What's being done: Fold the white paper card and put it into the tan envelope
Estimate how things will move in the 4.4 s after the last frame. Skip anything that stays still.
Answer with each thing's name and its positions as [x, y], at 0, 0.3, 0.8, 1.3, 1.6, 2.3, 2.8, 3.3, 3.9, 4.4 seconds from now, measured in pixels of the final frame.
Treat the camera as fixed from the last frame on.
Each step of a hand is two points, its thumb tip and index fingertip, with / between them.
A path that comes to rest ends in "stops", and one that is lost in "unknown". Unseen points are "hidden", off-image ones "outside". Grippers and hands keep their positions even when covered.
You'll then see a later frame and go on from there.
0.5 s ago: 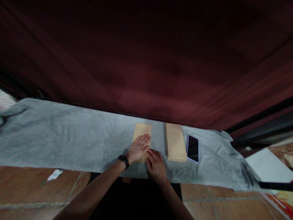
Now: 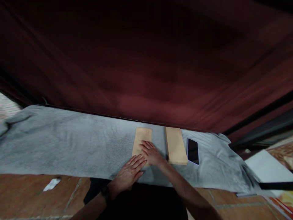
left hand: [142, 173]/[147, 162] [141, 172]/[148, 162] [142, 172]/[148, 163] [138, 171]/[143, 163] [139, 169]/[142, 162] [149, 145]/[150, 138] [144, 168]/[147, 156] [139, 165]/[145, 159] [137, 168]/[143, 161] [140, 176]/[141, 163]
right hand: [143, 152]/[139, 146] [141, 139]/[141, 134] [142, 146]/[142, 137] [146, 173]/[145, 160] [147, 171]/[145, 162] [148, 170]/[145, 162] [148, 169]/[145, 162] [150, 164]/[145, 163] [143, 174]/[142, 164] [147, 174]/[145, 164]

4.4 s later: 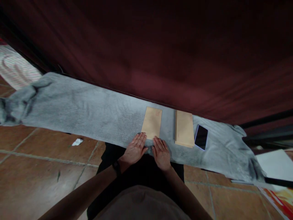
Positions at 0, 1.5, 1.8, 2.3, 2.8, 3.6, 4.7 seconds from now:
left hand: [147, 148]/[148, 137] [149, 147]/[151, 138] [152, 138]/[153, 131] [159, 123]/[158, 116] [159, 123]/[159, 116] [150, 149]/[154, 138] [142, 144]/[147, 139]

